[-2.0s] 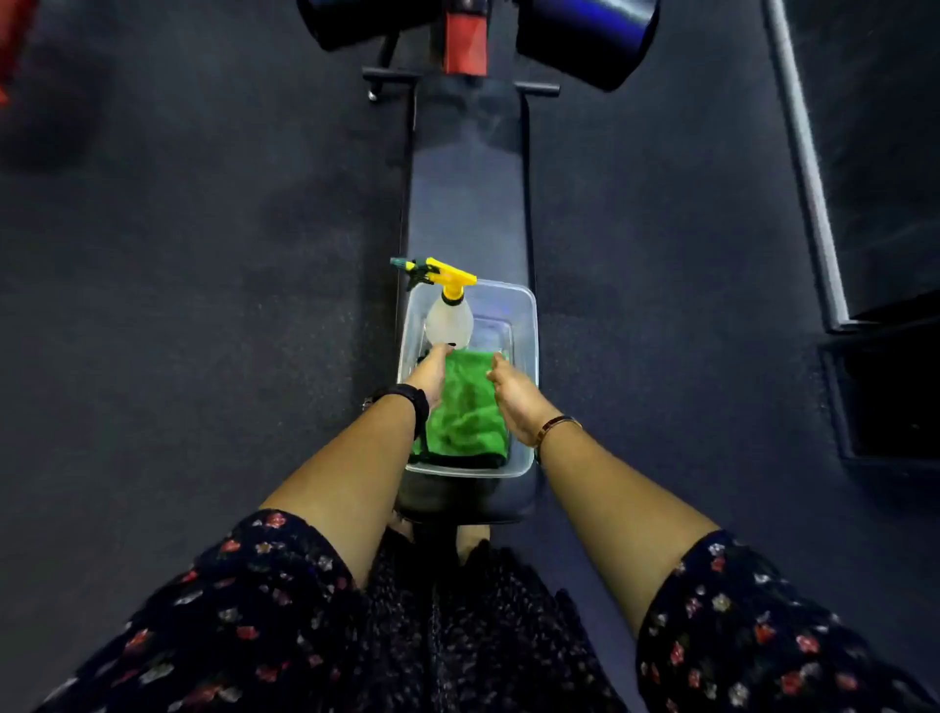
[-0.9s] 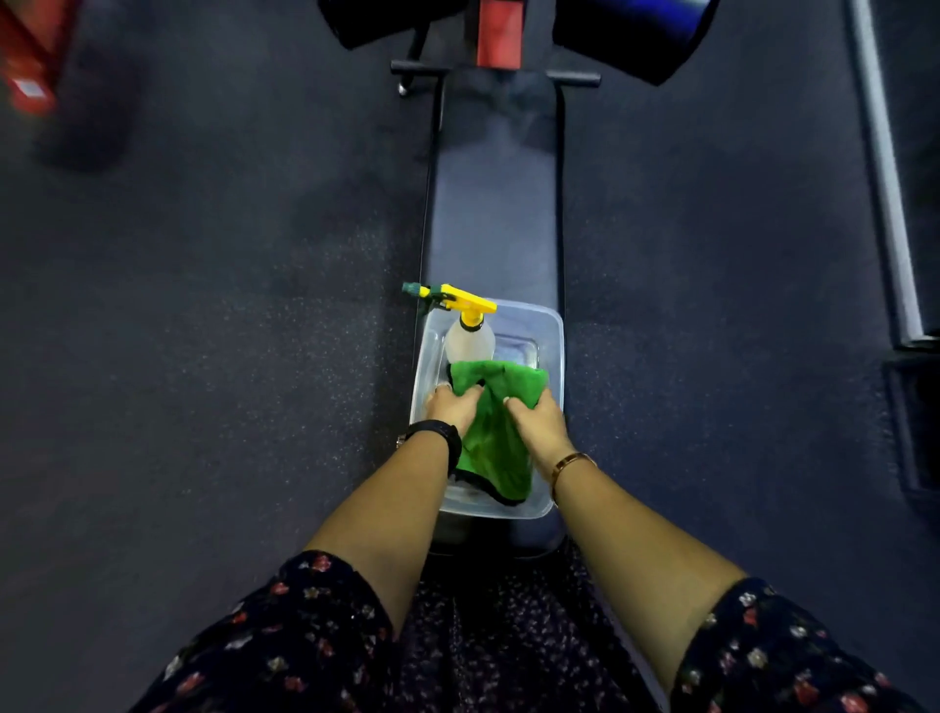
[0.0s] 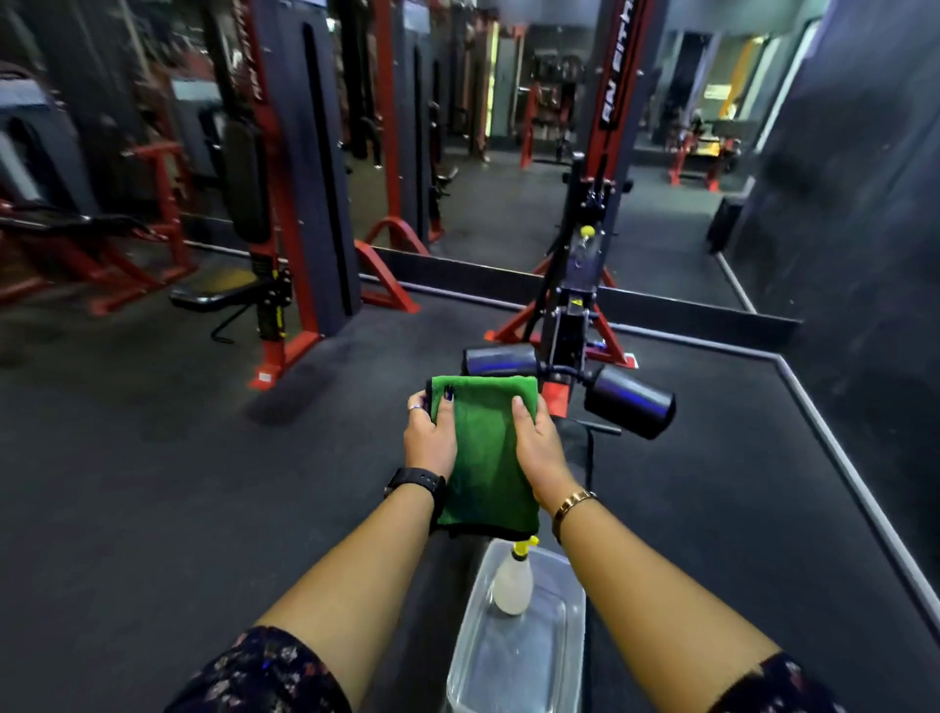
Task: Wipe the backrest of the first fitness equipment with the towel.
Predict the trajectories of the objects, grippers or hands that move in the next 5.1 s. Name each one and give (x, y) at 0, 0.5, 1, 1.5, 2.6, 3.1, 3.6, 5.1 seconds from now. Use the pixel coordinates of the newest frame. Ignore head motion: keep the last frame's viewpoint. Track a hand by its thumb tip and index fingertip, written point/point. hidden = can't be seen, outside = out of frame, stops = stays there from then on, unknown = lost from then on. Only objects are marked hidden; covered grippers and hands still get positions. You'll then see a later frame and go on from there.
green towel with black trim: (486, 454) (314, 387) (103, 322) (95, 255) (75, 189) (115, 165) (152, 157) (230, 145)
left hand: (445, 394)/(435, 396) (258, 326)/(256, 327) (86, 291)/(87, 297) (49, 223)/(59, 234) (53, 174)/(63, 183) (99, 152)/(107, 160) (151, 147)/(157, 153) (229, 122)/(238, 125)
right hand: (512, 396)/(517, 391) (340, 322)/(344, 319) (124, 276)/(132, 274) (112, 218)/(118, 223) (97, 173)/(112, 178) (134, 152)/(143, 158) (174, 148)/(181, 158) (243, 143)/(244, 145)

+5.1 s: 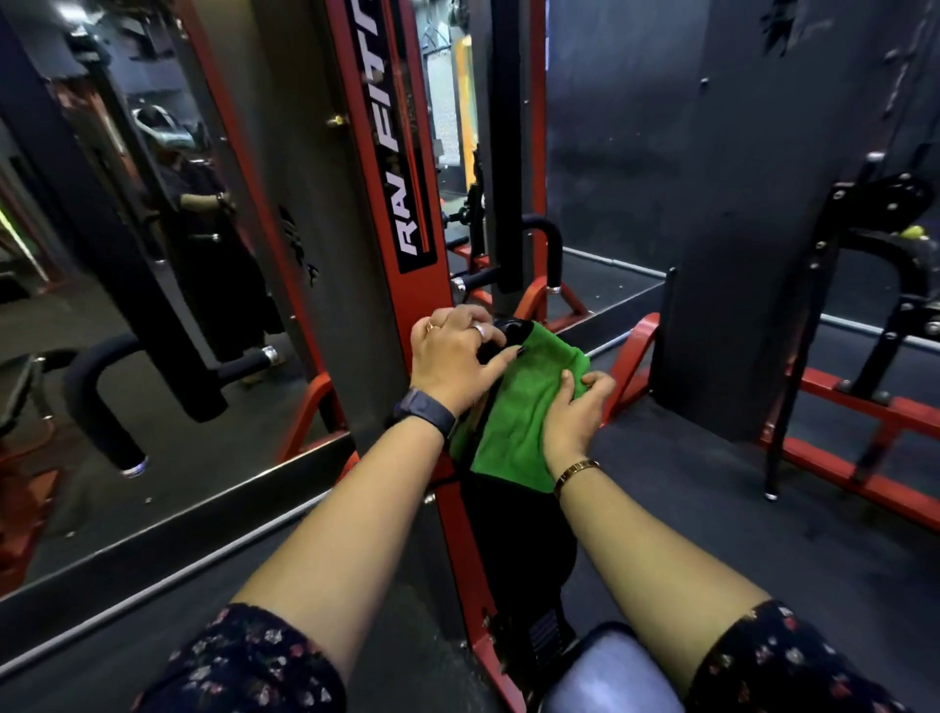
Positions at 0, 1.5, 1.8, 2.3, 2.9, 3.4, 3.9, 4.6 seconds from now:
green towel with black trim: (523, 407) (513, 392) (528, 424) (516, 409) (521, 423) (524, 443) (524, 463) (507, 445)
left hand: (506, 342)/(497, 340) (489, 325)/(513, 317) (484, 308)/(518, 317) (486, 326)/(511, 315) (487, 335)/(511, 315) (492, 353)/(514, 325) stops
right hand: (575, 377)/(584, 381) (491, 346)/(551, 320) (516, 367)/(553, 346) (485, 395)/(511, 341) (510, 376)/(559, 353) (521, 402)/(569, 389) (528, 413)/(572, 409) (510, 394)/(561, 386)

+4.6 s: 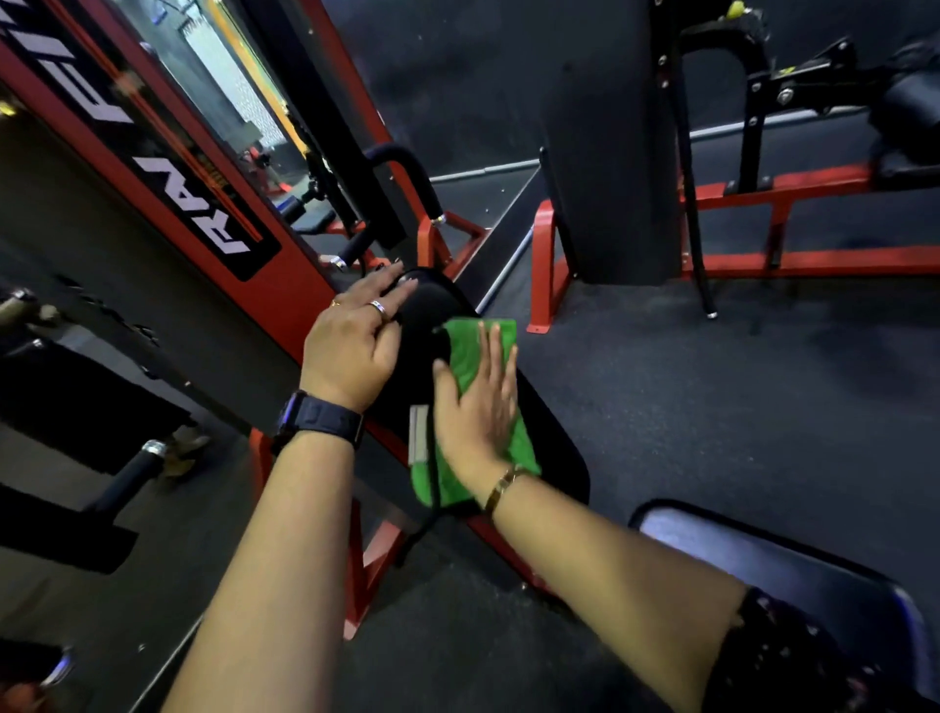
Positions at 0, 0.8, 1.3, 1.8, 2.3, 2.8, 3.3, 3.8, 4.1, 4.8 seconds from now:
green towel with black trim: (467, 412) (520, 460) (530, 479) (544, 483) (475, 430) (479, 400) (554, 451) (566, 542) (505, 501) (501, 473)
right hand: (442, 357)/(492, 319) (508, 411)/(553, 396) (524, 429)/(566, 419) (531, 431)/(570, 416) (423, 435)/(452, 368) (439, 348)/(485, 304) (540, 409)/(556, 393) (581, 491)/(596, 496) (540, 456)/(562, 478) (499, 427)/(547, 413)

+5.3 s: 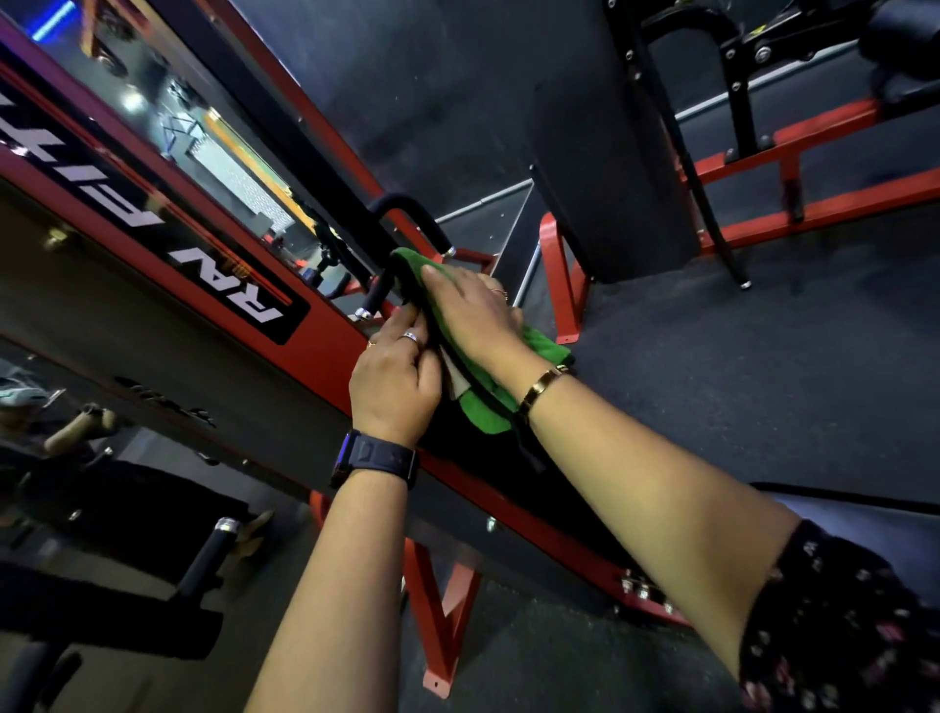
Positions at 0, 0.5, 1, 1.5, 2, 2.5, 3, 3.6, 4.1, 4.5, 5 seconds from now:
green towel with black trim: (480, 345) (494, 346) (577, 413) (526, 368) (518, 360) (521, 366) (615, 443) (649, 503) (594, 522) (509, 457) (574, 437)
left hand: (427, 349)/(432, 315) (423, 350)/(433, 301) (424, 348)/(435, 302) (428, 349)/(444, 310) (451, 366)/(459, 330) (452, 361)/(461, 329) (449, 358)/(461, 326) (449, 357)/(462, 326) (449, 360)/(462, 329) stops
right hand: (427, 264)/(429, 263) (452, 283)/(451, 293) (539, 340)/(536, 349) (482, 314)/(487, 305) (460, 299)/(470, 284) (487, 304)/(493, 296) (593, 383)/(586, 379) (650, 441)/(662, 460) (629, 474)/(628, 516) (528, 399)/(572, 451) (570, 374)/(588, 387)

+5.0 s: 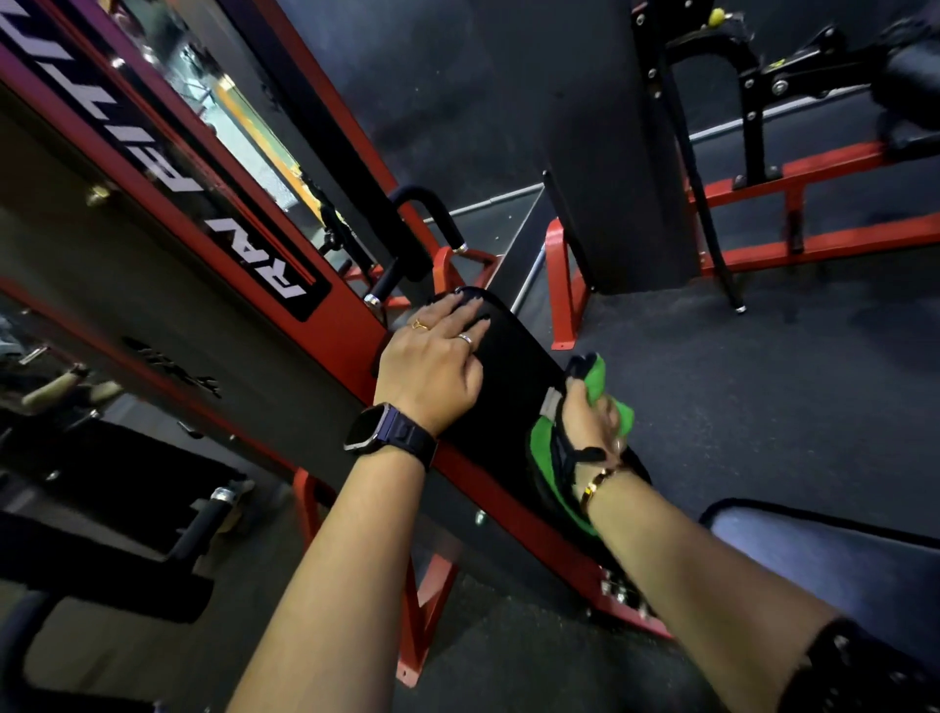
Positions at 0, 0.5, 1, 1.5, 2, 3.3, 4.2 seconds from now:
green towel with black trim: (574, 437) (544, 371) (474, 312) (449, 327) (427, 351) (524, 338) (564, 381)
left hand: (470, 353)/(483, 329) (447, 334)/(459, 297) (467, 402)/(408, 401) (487, 428)/(435, 431) (486, 432)/(445, 439) (434, 330)/(426, 302) (462, 308)/(465, 272)
right hand: (577, 376)/(591, 390) (516, 314)/(519, 316) (421, 292)/(418, 278) (400, 334)/(378, 306) (414, 415)/(382, 383) (493, 306)/(480, 285) (530, 345)/(531, 326)

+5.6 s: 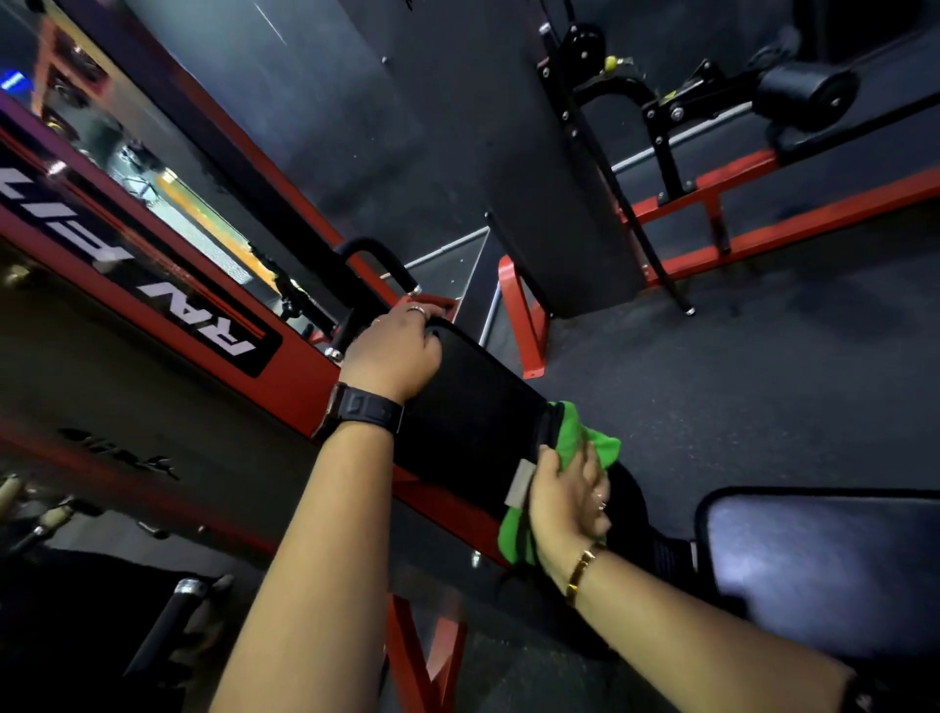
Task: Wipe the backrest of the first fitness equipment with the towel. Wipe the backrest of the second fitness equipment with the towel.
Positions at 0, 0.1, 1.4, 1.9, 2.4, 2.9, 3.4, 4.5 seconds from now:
green towel with black trim: (552, 479) (523, 463) (415, 427) outside hidden hidden hidden hidden
left hand: (430, 330)/(444, 310) (430, 331)/(442, 308) (289, 428)/(340, 393) outside unknown
right hand: (546, 445)/(580, 431) (504, 419)/(542, 396) (354, 360)/(340, 292) outside unknown

